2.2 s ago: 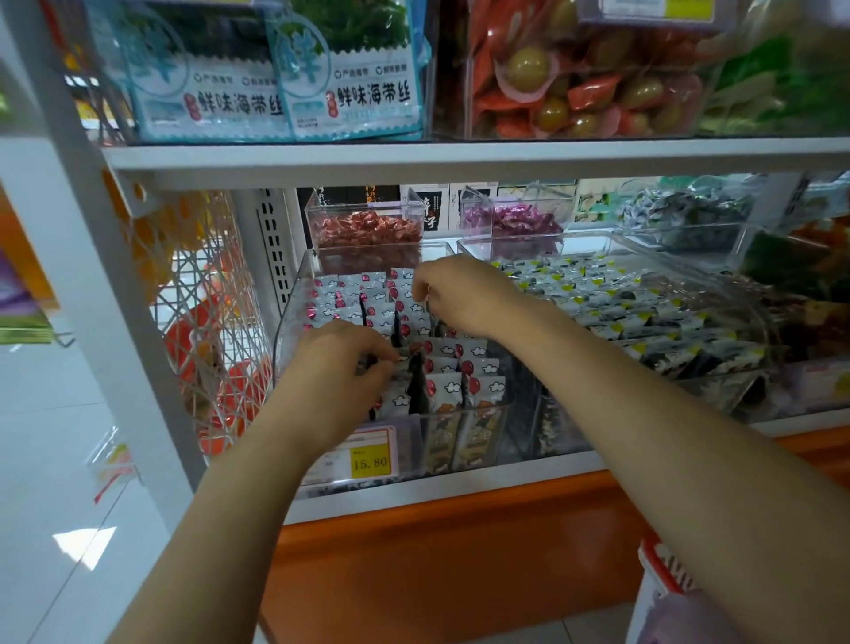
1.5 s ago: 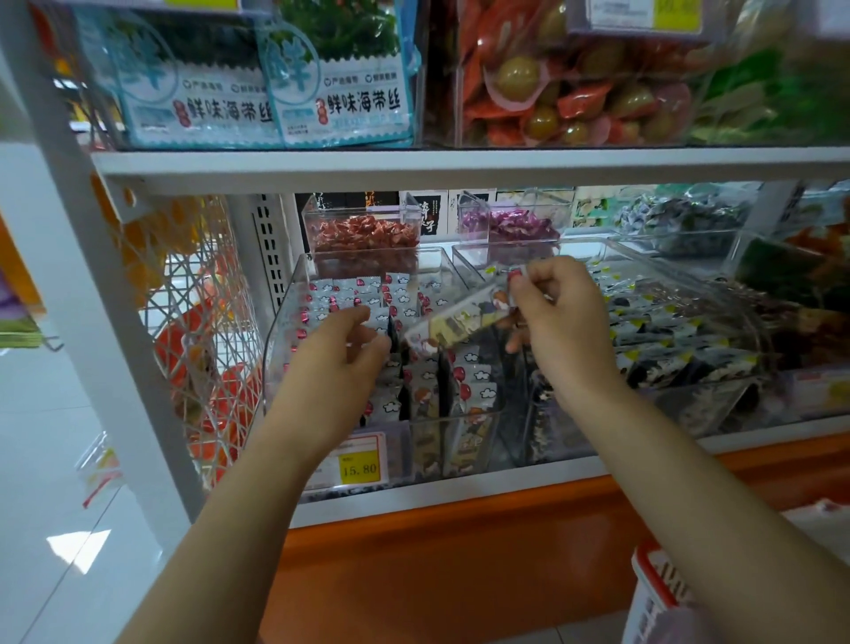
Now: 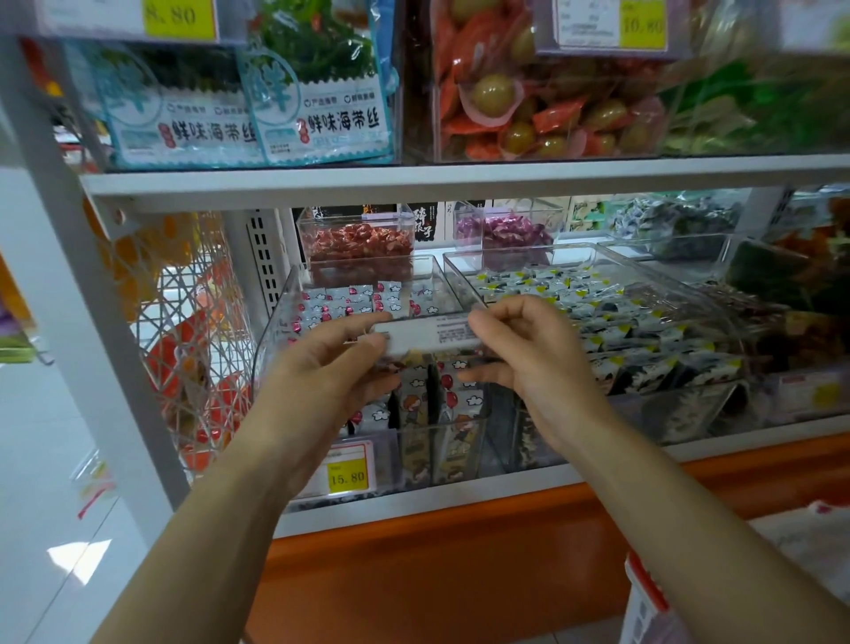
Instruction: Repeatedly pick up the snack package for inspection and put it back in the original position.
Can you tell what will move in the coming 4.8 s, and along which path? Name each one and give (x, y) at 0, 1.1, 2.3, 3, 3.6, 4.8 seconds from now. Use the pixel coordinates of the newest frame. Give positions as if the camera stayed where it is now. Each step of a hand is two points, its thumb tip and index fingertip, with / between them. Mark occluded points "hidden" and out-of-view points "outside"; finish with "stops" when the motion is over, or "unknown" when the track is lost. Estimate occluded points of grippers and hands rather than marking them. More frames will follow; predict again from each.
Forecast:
small white and yellow snack packet: (428, 336) (450, 316) (422, 326) (405, 350) hidden hidden
small white and yellow snack packet: hidden hidden hidden hidden (398, 341) (424, 324)
left hand: (381, 337)/(399, 316) (381, 311)/(385, 275) (428, 404)/(416, 354) (414, 399)/(386, 346) (386, 382)/(362, 332) (370, 326)/(387, 329)
right hand: (471, 318)/(475, 324) (475, 312)/(471, 296) (407, 316)/(416, 283) (423, 327)/(396, 339) (404, 324)/(400, 328) (475, 293)/(472, 301)

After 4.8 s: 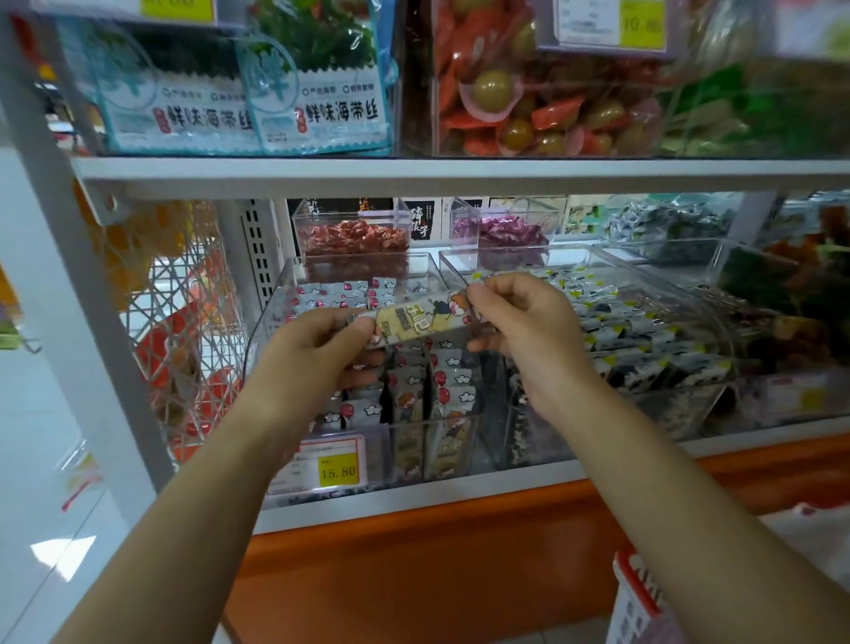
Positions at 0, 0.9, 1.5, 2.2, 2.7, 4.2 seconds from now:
small white and yellow snack packet: (418, 319) (420, 326) (449, 341) (432, 315) (486, 289) hidden
left hand: (365, 320)/(382, 323) (376, 316)/(381, 308) (428, 354)/(435, 291) (383, 315)/(387, 272) (414, 340)/(408, 329) (385, 360)/(369, 347)
right hand: (470, 289)/(468, 297) (467, 303)/(468, 312) (469, 299)/(471, 330) (449, 317)/(451, 290) (499, 277)/(500, 290) (401, 288)/(386, 299)

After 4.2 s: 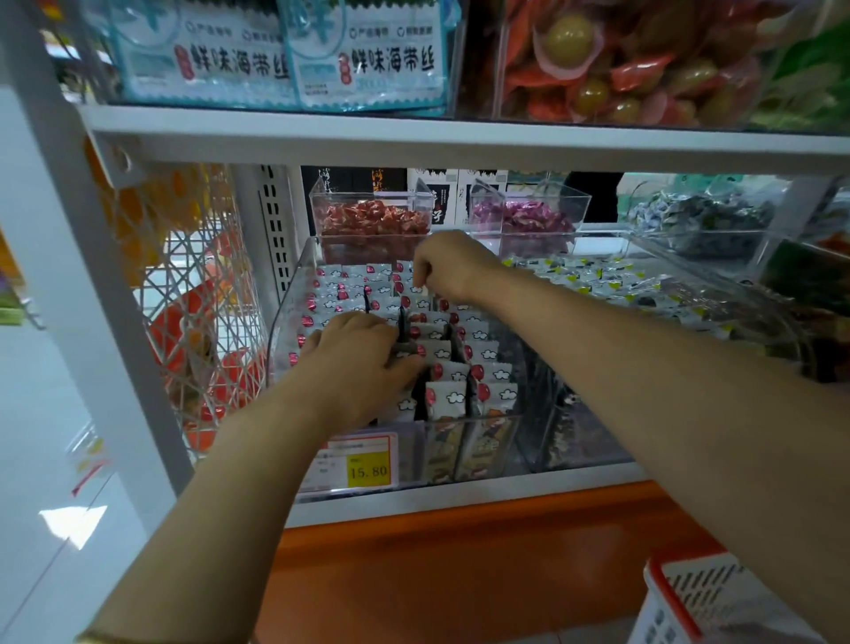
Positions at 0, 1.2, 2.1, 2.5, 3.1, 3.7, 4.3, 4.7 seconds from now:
small white and yellow snack packet: (425, 292) (460, 295) (485, 319) (495, 332) (476, 302) (549, 274) (519, 269) (421, 294)
left hand: (418, 350)/(398, 334) (393, 286)/(402, 294) (450, 308)/(463, 294) (461, 315)/(467, 318) (446, 308)/(446, 293) (428, 313)/(426, 324) (431, 340)/(431, 321) (435, 345)/(432, 328)
right hand: (432, 273)/(414, 284) (526, 280)/(519, 293) (512, 298)/(512, 298) (517, 287)/(524, 313) (504, 306)/(503, 277) (566, 262)/(575, 278) (534, 255)/(543, 249) (408, 300)/(411, 275)

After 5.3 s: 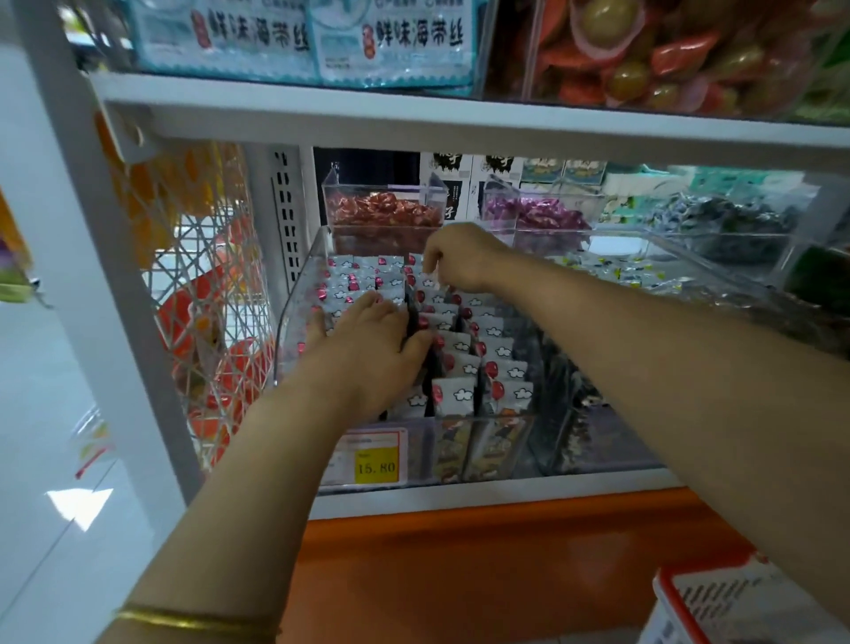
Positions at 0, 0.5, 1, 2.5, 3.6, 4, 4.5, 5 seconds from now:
small white and yellow snack packet: hidden (430, 289) (457, 247) (504, 306) (515, 304) (557, 287) (560, 281) (521, 249)
left hand: (425, 326)/(412, 309) (417, 317)/(404, 292) (400, 296)/(387, 244) (461, 299)/(462, 285) (477, 297)/(492, 294) (414, 278)/(401, 251) (453, 300)/(439, 303) (448, 320)/(439, 326)
right hand: (444, 264)/(422, 270) (429, 284)/(434, 280) (490, 204)/(483, 215) (551, 290)/(545, 280) (550, 293)/(543, 271) (575, 275)/(580, 274) (577, 267)/(586, 266) (529, 233)/(542, 231)

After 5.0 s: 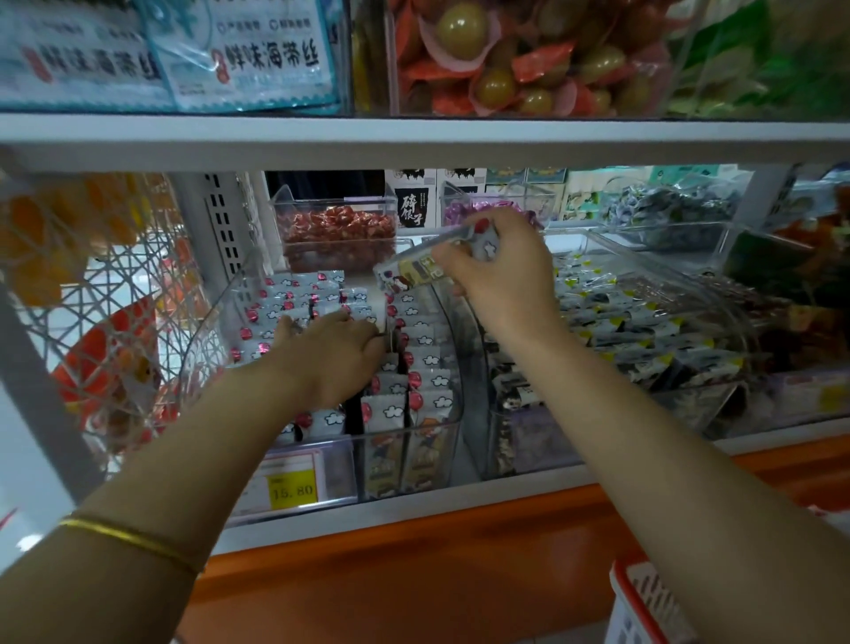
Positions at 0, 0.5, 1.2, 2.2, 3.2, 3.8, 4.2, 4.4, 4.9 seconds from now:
small white and yellow snack packet: (433, 258) (375, 274) (364, 284) hidden hidden hidden hidden hidden hidden
small white and yellow snack packet: hidden hidden hidden (367, 290) (407, 316) (405, 306) (414, 302) (406, 309) (414, 312)
left hand: (378, 332)/(376, 338) (370, 334)/(371, 344) (371, 334)/(376, 344) (328, 322)/(334, 337) (330, 316)/(352, 332) (320, 302)/(325, 306) (344, 317)/(355, 291) (337, 302)/(350, 306) (340, 311)/(361, 307)
right hand: (438, 242)/(453, 238) (369, 255)/(377, 239) (358, 282)/(360, 265) (376, 277)/(368, 278) (466, 291)/(466, 301) (476, 281)/(470, 301) (488, 276)/(476, 303) (471, 289)/(457, 298) (478, 294)/(469, 311)

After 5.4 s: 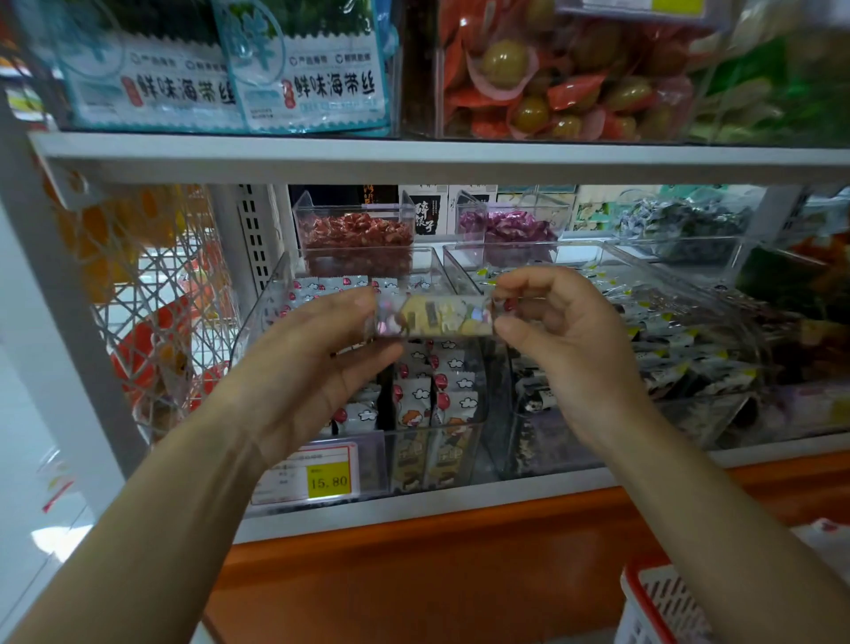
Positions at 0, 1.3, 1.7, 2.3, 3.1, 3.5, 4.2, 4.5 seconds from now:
small white and yellow snack packet: (440, 316) (458, 319) (459, 255) (406, 257) (383, 275) hidden hidden hidden
small white and yellow snack packet: hidden hidden hidden hidden hidden hidden (390, 261) (423, 264)
left hand: (374, 305)/(391, 299) (392, 321)/(399, 295) (386, 294)/(383, 298) (381, 289)/(378, 296) (381, 304)/(370, 307) (383, 304)/(375, 289) (380, 302)/(381, 293) (371, 289)/(378, 260)
right hand: (491, 321)/(496, 284) (480, 301)/(477, 292) (470, 239)/(483, 240) (401, 248)/(415, 242) (372, 273)/(376, 265) (391, 265)/(379, 261) (413, 215)/(409, 214) (464, 239)/(467, 239)

